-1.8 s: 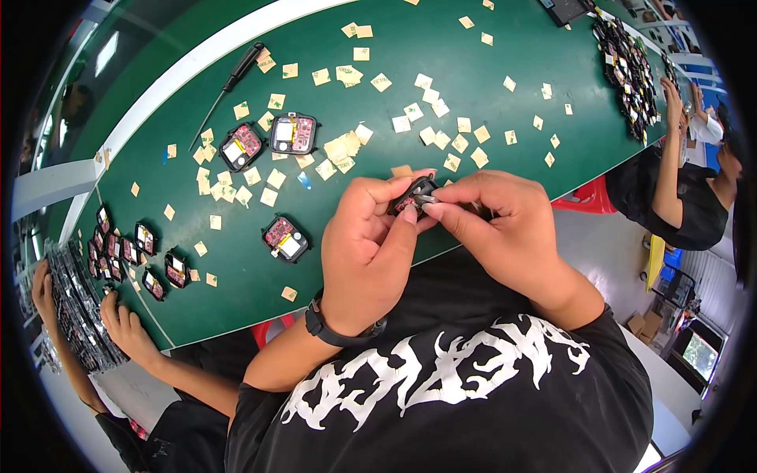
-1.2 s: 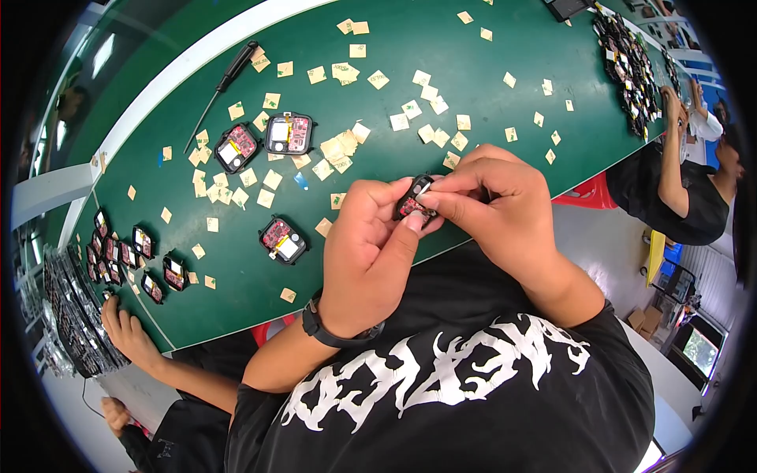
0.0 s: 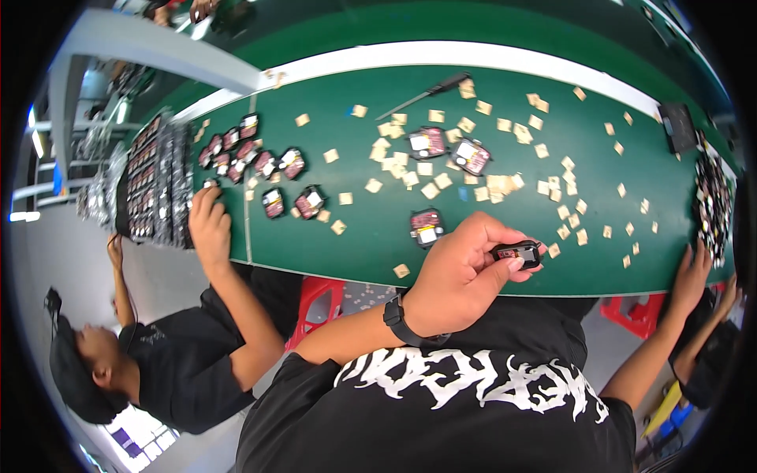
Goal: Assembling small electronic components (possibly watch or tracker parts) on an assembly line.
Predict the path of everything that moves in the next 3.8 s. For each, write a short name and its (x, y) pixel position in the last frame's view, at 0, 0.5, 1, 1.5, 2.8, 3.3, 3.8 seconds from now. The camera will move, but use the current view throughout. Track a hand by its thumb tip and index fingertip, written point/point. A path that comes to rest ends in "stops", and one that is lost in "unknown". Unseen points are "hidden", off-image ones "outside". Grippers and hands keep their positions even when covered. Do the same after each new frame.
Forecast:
black watch case with red circuit board: (517, 254) (384, 237) (396, 227) (336, 222) (337, 211) stops
black watch case with red circuit board: hidden hidden hidden (681, 239) (537, 275) (543, 265) (534, 267)
metal tweezers: hidden hidden hidden hidden (575, 289) (553, 302) (551, 299)
left hand: (510, 263)/(513, 236) (372, 265)/(368, 202) (385, 248)/(384, 199) (330, 226)/(328, 210) (525, 279)/(550, 253) (530, 273)/(551, 246) (526, 261)/(542, 243)
right hand: (692, 248)/(700, 238) (698, 240)/(704, 234) (698, 245)/(702, 237) (674, 248)/(680, 239) (568, 300)/(550, 304) (548, 291)/(535, 308) (544, 288)/(532, 306)

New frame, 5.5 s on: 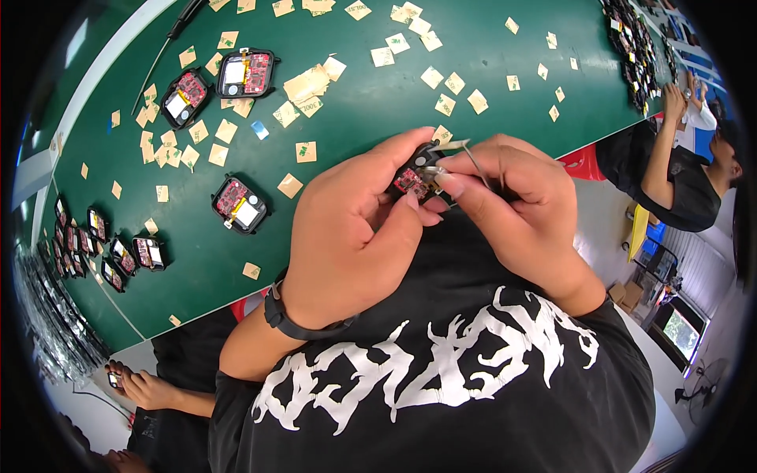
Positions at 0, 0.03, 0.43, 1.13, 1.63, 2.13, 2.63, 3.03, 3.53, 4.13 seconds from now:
black watch case with red circuit board: (421, 175) (421, 175) (421, 174) (394, 176) (421, 175) (137, 294) (114, 302) (108, 307) stops
black watch case with red circuit board: hidden hidden hidden hidden hidden hidden (622, 71) (492, 112) (447, 116) (455, 141)
metal tweezers: (483, 174) (483, 174) (503, 154) (546, 85) (578, 87) (601, 90) (618, 93) (510, 186) (500, 161) (499, 165)
tan adhesive backing papers: (451, 145) (451, 143) (484, 103) (543, 60) hidden hidden hidden (476, 177) hidden hidden
left hand: (416, 191)/(426, 135) (415, 192)/(425, 134) (401, 199)/(419, 132) (400, 184)/(408, 132) (418, 195)/(423, 151) (139, 301)/(122, 284) (104, 308)/(89, 311) (448, 138)/(444, 93) (436, 141)/(441, 98) (429, 170)/(452, 117)
right hand: (448, 184)/(448, 170) (447, 184)/(446, 170) (438, 169)/(446, 171) (535, 103)/(535, 116) (615, 85)/(624, 77) (623, 83)/(625, 74) (620, 95)/(628, 78) (532, 132)/(535, 126) (517, 182)/(503, 175) (491, 178)/(494, 188)

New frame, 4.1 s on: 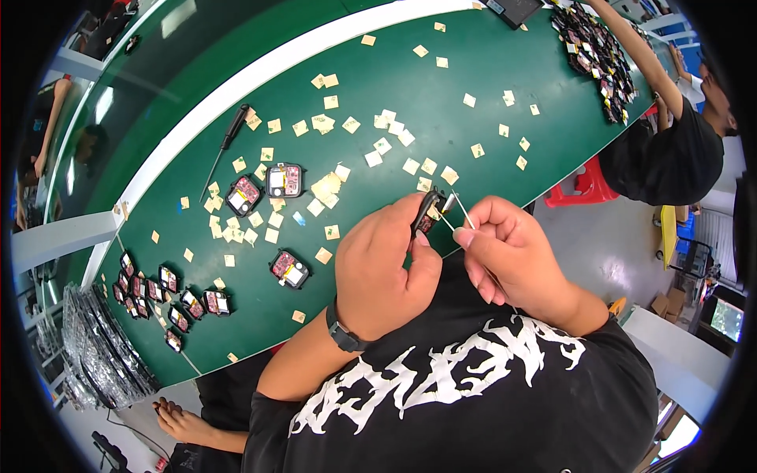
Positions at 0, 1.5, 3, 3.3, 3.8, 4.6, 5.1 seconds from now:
black watch case with red circuit board: (427, 213) (435, 217) (436, 219) (430, 220) (424, 219) (218, 292) (177, 256)
black watch case with red circuit board: hidden hidden hidden hidden hidden (586, 72) (501, 101)
metal tweezers: (466, 222) (503, 207) (479, 194) (493, 172) (580, 72) hidden hidden
tan adhesive backing papers: hidden (501, 186) (468, 174) (489, 157) hidden hidden hidden
left hand: (414, 235)/(420, 198) (432, 226)/(431, 212) (437, 233)/(433, 206) (428, 232)/(428, 209) (419, 233)/(424, 201) (218, 296)/(210, 286) (174, 258)/(161, 254)
right hand: (459, 233)/(467, 240) (465, 225)/(466, 217) (443, 215)/(449, 215) (486, 187)/(482, 179) (582, 77)/(592, 65) (578, 76)/(586, 71) (497, 128)/(506, 108)

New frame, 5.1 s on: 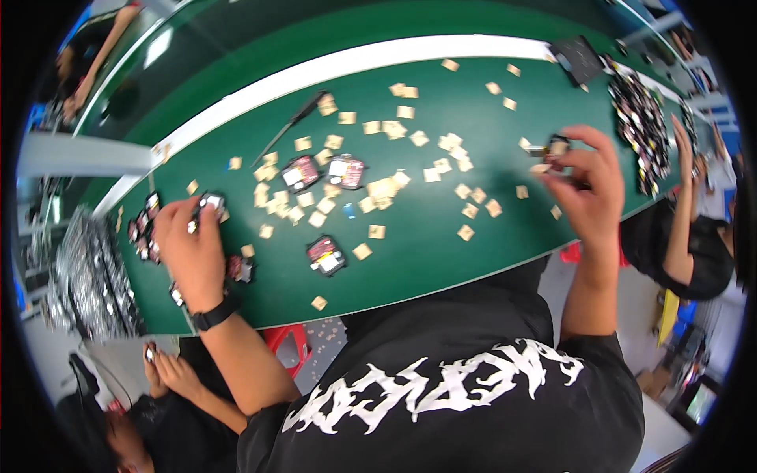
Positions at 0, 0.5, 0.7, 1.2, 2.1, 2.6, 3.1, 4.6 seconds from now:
black watch case with red circuit board: (557, 151) (464, 226) (450, 230) (456, 234) (459, 240) (461, 243) (459, 244) (470, 250)
metal tweezers: hidden (498, 239) (511, 225) (488, 273) (473, 261) (511, 250) (507, 253) (514, 268)
tan adhesive backing papers: hidden hidden (497, 203) (459, 237) (447, 258) (493, 231) (486, 237) (502, 247)
left hand: (208, 209)/(195, 200) (446, 238)/(454, 195) (450, 239)/(445, 194) (454, 246)/(448, 219) (457, 262)/(449, 188) (452, 251)/(450, 205) (450, 250)/(462, 221) (449, 266)/(475, 227)
right hand: (547, 175)/(561, 159) (469, 248)/(489, 230) (502, 240)/(501, 237) (470, 267)/(477, 265) (470, 270)/(470, 239) (486, 259)/(490, 245) (480, 255)/(485, 251) (476, 266)/(481, 258)

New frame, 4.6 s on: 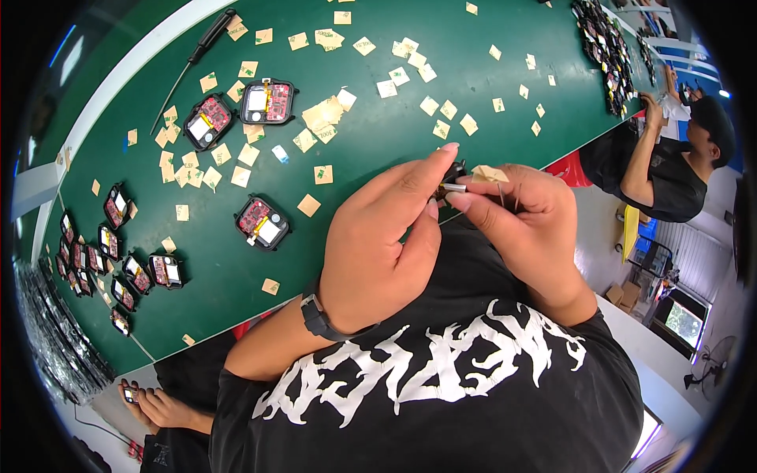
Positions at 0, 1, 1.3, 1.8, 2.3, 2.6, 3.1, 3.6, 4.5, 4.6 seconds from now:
black watch case with red circuit board: (450, 182) (436, 182) (431, 186) (418, 167) (412, 173) (406, 168) (418, 164) (443, 202) (149, 318) (143, 318)
metal tweezers: (509, 199) (478, 152) (542, 121) (480, 230) (455, 227) (452, 217) (458, 211) hidden hidden hidden
tan adhesive backing papers: (488, 174) (455, 128) (540, 100) (454, 228) (429, 231) (425, 223) (432, 214) hidden hidden hidden
left hand: (425, 207)/(457, 151) (431, 207)/(437, 148) (424, 203)/(427, 142) (416, 190)/(407, 135) (411, 196)/(409, 143) (411, 186)/(400, 134) (411, 180)/(410, 138) (422, 222)/(432, 165) (147, 320)/(135, 318) (145, 315)/(128, 310)
right hand: (460, 201)/(463, 191) (448, 177)/(456, 180) (533, 127)/(522, 134) (467, 216)/(458, 165) (435, 233)/(422, 169) (438, 222)/(422, 161) (449, 210)/(431, 166) (596, 102)/(600, 96) (611, 108)/(614, 98) (611, 112)/(616, 101)

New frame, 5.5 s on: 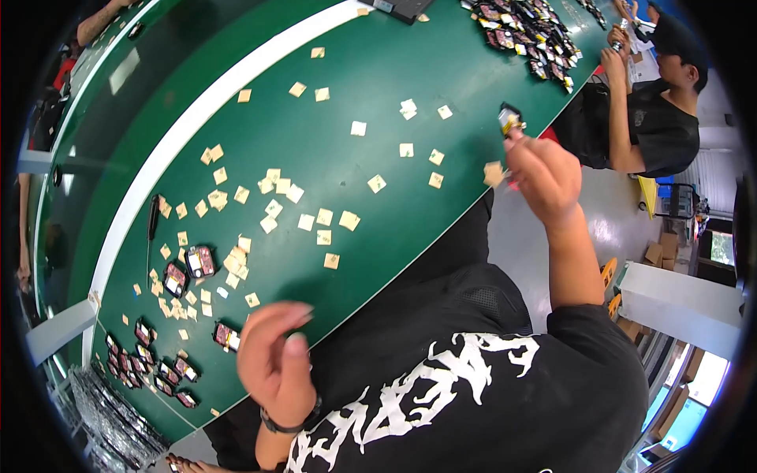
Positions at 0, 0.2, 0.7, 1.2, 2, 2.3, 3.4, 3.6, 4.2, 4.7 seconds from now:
black watch case with red circuit board: (511, 121) (409, 215) (296, 269) (311, 270) (327, 271) (327, 269) (321, 273) (319, 272) (322, 274) (306, 269)
metal tweezers: (509, 177) (437, 308) (366, 257) (366, 288) (362, 273) (367, 271) (360, 261) (359, 259) (363, 262) (388, 285)
tan adhesive backing papers: (493, 174) (412, 315) (342, 246) (318, 262) (321, 270) (327, 266) hidden hidden hidden hidden
left hand: (297, 339)/(292, 310) (341, 296)/(335, 230) (312, 289)/(280, 230) (318, 276)/(305, 240) (332, 281)/(321, 235) (330, 280)/(314, 237) (329, 287)/(312, 232) (327, 288)/(310, 233) (307, 279)/(328, 248) (272, 265)/(312, 233)
right hand: (513, 154)/(512, 144) (433, 252)/(428, 254) (366, 272)/(355, 262) (341, 288)/(348, 274) (338, 286)/(354, 272) (347, 283)/(361, 273) (371, 224)/(389, 250) (362, 259)/(371, 260) (349, 277)/(360, 266) (356, 309)/(353, 276)

